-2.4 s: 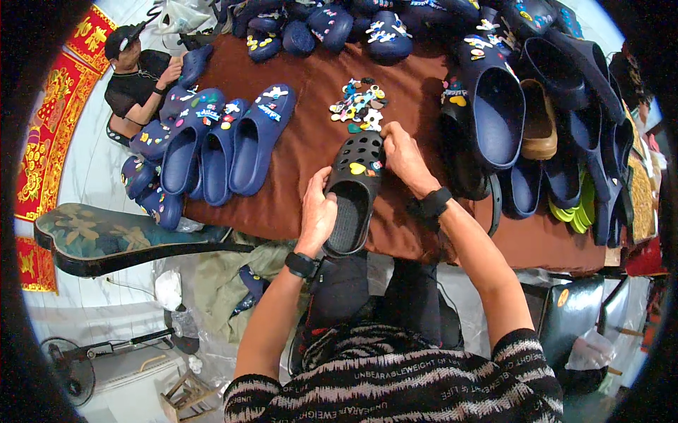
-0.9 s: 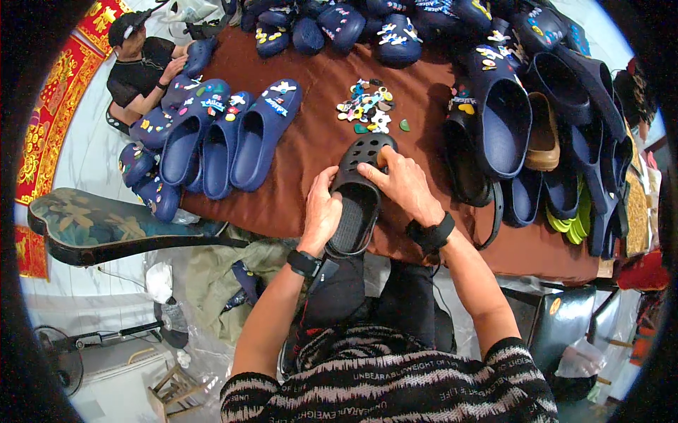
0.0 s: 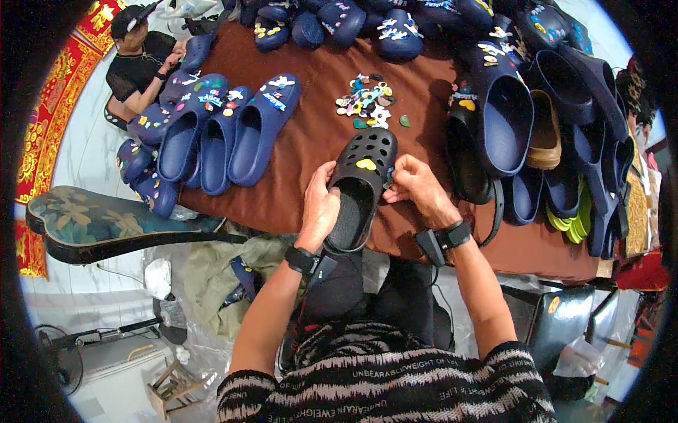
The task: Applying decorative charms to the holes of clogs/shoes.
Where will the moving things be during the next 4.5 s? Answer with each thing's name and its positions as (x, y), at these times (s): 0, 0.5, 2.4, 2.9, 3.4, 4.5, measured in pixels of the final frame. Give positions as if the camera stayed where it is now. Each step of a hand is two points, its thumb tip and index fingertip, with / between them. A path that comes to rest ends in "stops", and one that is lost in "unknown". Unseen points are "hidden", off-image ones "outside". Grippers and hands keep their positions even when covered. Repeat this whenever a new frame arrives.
small blue and pink charm: (390, 174) (396, 116) hidden (391, 118) (391, 118) hidden
white cartoon figure charm: hidden hidden (387, 108) (379, 133) (368, 145) (389, 140)
right hand: (393, 173)/(397, 173) (401, 108)/(400, 110) (390, 104)/(396, 107) (388, 139)/(389, 133) (377, 155)/(383, 145) (397, 142)/(380, 133)

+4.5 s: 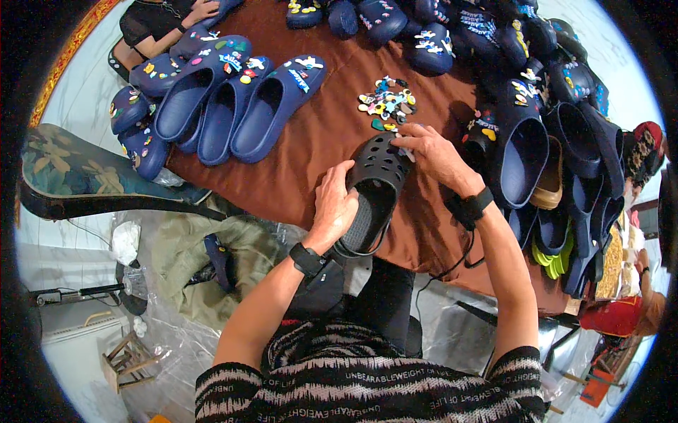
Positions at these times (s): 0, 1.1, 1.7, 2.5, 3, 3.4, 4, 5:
yellow heart charm: hidden hidden hidden hidden hidden hidden (423, 140) (382, 161)
white cartoon figure charm: (405, 148) (390, 140) (390, 139) (394, 139) (394, 144) (390, 144) stops
right hand: (413, 151)/(398, 139) (404, 149)/(401, 142) (403, 152)/(401, 146) (410, 147)/(402, 139) (402, 151)/(395, 140) (404, 155)/(395, 142) (423, 137)/(431, 135) (390, 169)/(390, 163)

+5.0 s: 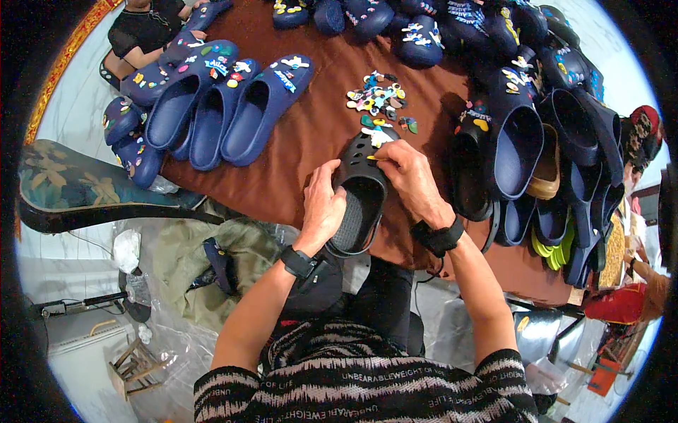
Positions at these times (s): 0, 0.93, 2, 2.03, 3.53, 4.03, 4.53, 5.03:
small blue and pink charm: (405, 123) (405, 123) (405, 128) (406, 132) (388, 173) stops
green charm: (412, 127) (412, 127) (412, 127) (412, 127) (414, 126) (407, 135) (390, 155) (388, 152)
right hand: (381, 165)/(380, 159) (383, 170)/(381, 162) (412, 132)/(414, 131) (409, 138)/(411, 137) (411, 127)/(416, 121) (414, 135)/(407, 139) (395, 150)/(397, 165) (391, 152)/(398, 166)

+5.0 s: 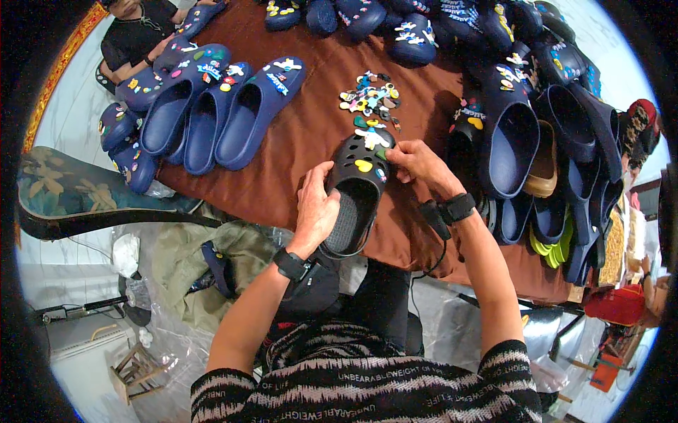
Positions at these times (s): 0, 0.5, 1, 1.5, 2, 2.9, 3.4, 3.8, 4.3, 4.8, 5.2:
brown and grey round charm: hidden hidden hidden (391, 104) (393, 110) hidden hidden (356, 145) stops
right hand: (385, 152)/(392, 166) (384, 156)/(392, 167) (388, 151)/(392, 180) (394, 106)/(395, 101) (392, 109)/(396, 105) (352, 146)/(354, 140) (353, 143)/(354, 136) (406, 93)/(409, 91) (392, 93)/(398, 91) (404, 103)/(408, 104) (381, 107)/(386, 104)

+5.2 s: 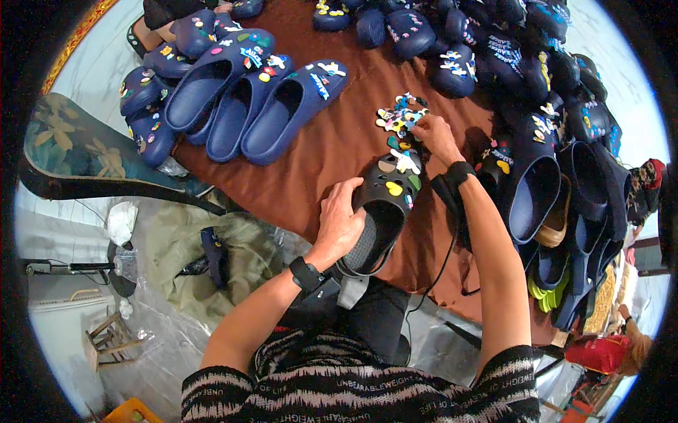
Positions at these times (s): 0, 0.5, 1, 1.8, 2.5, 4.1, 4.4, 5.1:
pale yellow oval charm: hidden hidden hidden (418, 126) (378, 172) (387, 180) stops
small brown bar charm: hidden hidden hidden hidden hidden hidden (427, 145) (424, 163)
right hand: (413, 130)/(417, 129) (413, 124)/(417, 120) (410, 119)/(409, 107) (419, 124)/(419, 124) (380, 166)/(387, 169) (419, 151)/(426, 147) (423, 149)/(425, 143) (425, 165)/(423, 163)

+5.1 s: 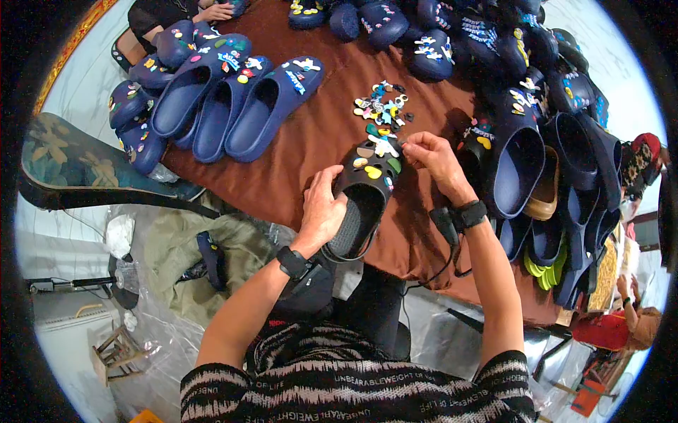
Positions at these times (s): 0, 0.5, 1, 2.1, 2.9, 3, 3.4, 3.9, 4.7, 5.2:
black clog with holes: (363, 198) (364, 197) (362, 196) (362, 193) (287, 150) (256, 126) (234, 89) (252, 87) stops
small brown bar charm: (404, 146) (392, 169) (389, 173) (253, 61) (253, 61) (253, 61) (253, 61) (253, 61) hidden hidden
navy clog with charms: (517, 151) (517, 151) (517, 151) (517, 151) (517, 151) (517, 151) (517, 151) (517, 151) (514, 158) (467, 99)
black clog with charms and loose strap: (474, 166) (474, 166) (474, 166) (474, 166) (474, 166) (474, 166) (474, 166) (474, 166) (474, 166) (470, 181)
left hand: (337, 195)/(338, 168) (342, 196)/(340, 168) (339, 194)/(337, 168) (320, 197)/(336, 164) (256, 164)/(257, 126) (229, 139)/(229, 105) (210, 96)/(205, 66) (257, 144)/(263, 119) (497, 151)/(476, 140) (436, 75)/(423, 84)
right hand: (405, 148)/(404, 147) (395, 174)/(399, 173) (389, 175)/(394, 173) (402, 177)/(404, 179) (405, 179)/(402, 185) (404, 179)/(401, 185) (400, 180)/(398, 186) (398, 178)/(396, 182) (398, 195)/(395, 189) (407, 191)/(403, 189)

